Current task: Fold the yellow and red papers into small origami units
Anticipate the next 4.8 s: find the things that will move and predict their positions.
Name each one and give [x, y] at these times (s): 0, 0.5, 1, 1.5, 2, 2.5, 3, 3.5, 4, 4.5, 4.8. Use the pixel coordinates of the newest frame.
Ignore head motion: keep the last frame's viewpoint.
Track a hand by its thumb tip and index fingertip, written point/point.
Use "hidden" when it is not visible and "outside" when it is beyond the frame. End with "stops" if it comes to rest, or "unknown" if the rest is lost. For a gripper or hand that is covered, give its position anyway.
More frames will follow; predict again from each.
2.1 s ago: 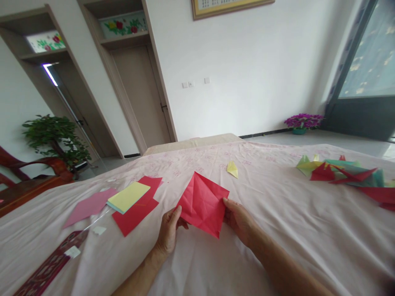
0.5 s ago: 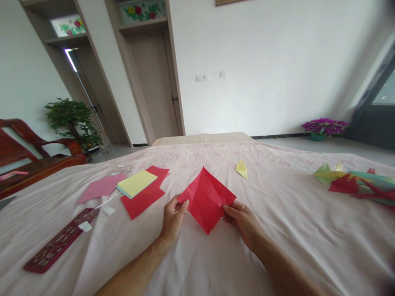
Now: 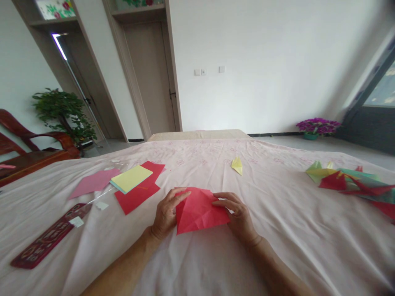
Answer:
red origami paper: [200, 210] [204, 215] [207, 216] [206, 211] [206, 213] [207, 213] [206, 213] [207, 213] [206, 213] [208, 213] [205, 211]
left hand: [188, 206]/[191, 193] [187, 217]/[195, 211] [196, 223]/[206, 221] [190, 216]/[187, 222] [192, 210]/[193, 208] [193, 210]/[193, 207] [194, 213]/[194, 207] [194, 213]/[193, 209] [192, 212]/[194, 210] [193, 227]/[204, 221] [195, 235]/[209, 223]
right hand: [219, 208]/[212, 207] [241, 217]/[227, 197] [223, 227]/[209, 216] [224, 214]/[229, 229] [226, 217]/[214, 208] [226, 216]/[215, 208] [227, 217]/[216, 209] [227, 217]/[216, 209] [226, 217]/[216, 208] [224, 215]/[218, 208] [216, 228]/[209, 223]

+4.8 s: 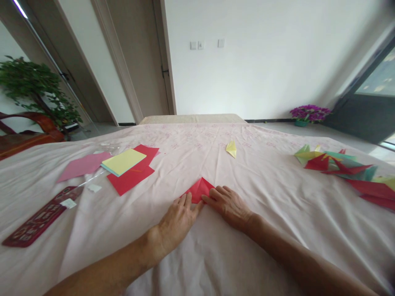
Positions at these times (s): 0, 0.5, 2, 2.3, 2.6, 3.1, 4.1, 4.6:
red origami paper: [200, 190] [203, 195] [203, 216] [202, 213] [201, 216] [194, 195] [207, 197] [209, 201]
left hand: [190, 211]/[203, 201] [177, 213]/[188, 203] [195, 220]/[201, 203] [197, 226]/[201, 205] [195, 227]/[200, 210] [174, 190]/[166, 177] [201, 184]/[204, 189] [197, 181]/[203, 181]
right hand: [210, 205]/[204, 201] [233, 213]/[223, 207] [229, 207]/[217, 196] [233, 219]/[213, 201] [223, 217]/[211, 211] [220, 200]/[211, 199] [225, 197]/[216, 191] [232, 191]/[221, 187]

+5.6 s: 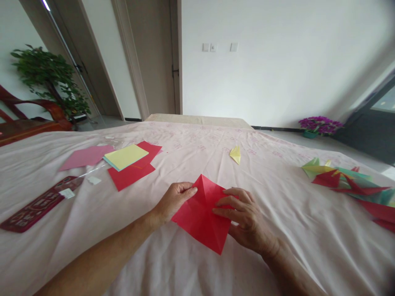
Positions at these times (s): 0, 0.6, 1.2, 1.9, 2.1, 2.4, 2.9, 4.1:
red origami paper: [203, 213] [205, 215] [209, 222] [221, 205] [221, 207] [221, 209] [219, 209] [216, 197]
left hand: [198, 189]/[202, 194] [209, 202]/[213, 209] [214, 208]/[220, 210] [209, 204]/[210, 181] [210, 208]/[211, 192] [206, 209]/[203, 201] [212, 200]/[207, 196] [208, 196]/[203, 199]
right hand: [220, 217]/[214, 211] [220, 210]/[215, 201] [223, 207]/[219, 202] [231, 194]/[229, 199] [230, 194]/[228, 200] [227, 196]/[227, 201] [222, 197]/[224, 200] [230, 191]/[227, 187]

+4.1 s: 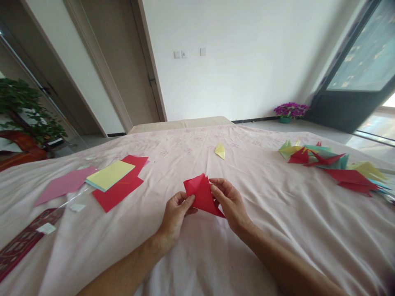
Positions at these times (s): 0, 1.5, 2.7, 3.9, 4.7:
red origami paper: [202, 195] [198, 189] [197, 190] [195, 190] [199, 187]
left hand: [194, 196]/[192, 200] [197, 197]/[198, 196] [200, 205]/[198, 192] [197, 198]/[195, 195] [200, 198]/[199, 194]
right hand: [212, 187]/[211, 184] [202, 198]/[202, 193] [205, 194]/[211, 190] [202, 197]/[203, 181] [203, 191]/[206, 180]

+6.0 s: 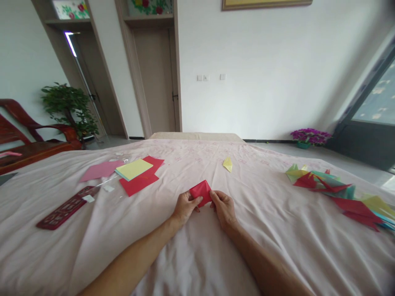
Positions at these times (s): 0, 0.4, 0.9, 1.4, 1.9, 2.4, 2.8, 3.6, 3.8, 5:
red origami paper: [201, 193] [194, 186] [186, 182] [185, 180] [181, 177] [188, 179] [189, 180] [190, 181] [192, 182] [197, 185]
left hand: [204, 197]/[203, 197] [197, 193]/[195, 191] [190, 190]/[187, 186] [187, 187]/[185, 185] [186, 183]/[183, 182] [190, 186]/[188, 183] [190, 186]/[189, 184] [191, 188]/[190, 184] [192, 188]/[191, 186] [192, 189]/[195, 189]
right hand: [212, 191]/[209, 199] [224, 189]/[219, 192] [221, 189]/[215, 193] [219, 189]/[214, 195] [216, 189]/[212, 194] [212, 189]/[211, 194] [212, 189]/[212, 193] [212, 188]/[211, 193] [212, 189]/[210, 194] [209, 195]/[208, 184]

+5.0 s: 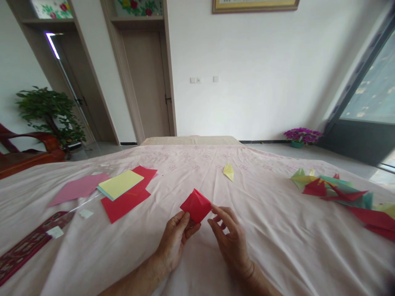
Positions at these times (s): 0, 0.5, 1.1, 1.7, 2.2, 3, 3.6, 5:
left hand: [191, 212]/[195, 210] [192, 212]/[197, 211] [194, 213]/[199, 213] [197, 215]/[202, 213] [192, 212]/[196, 211] [197, 213]/[200, 213] stops

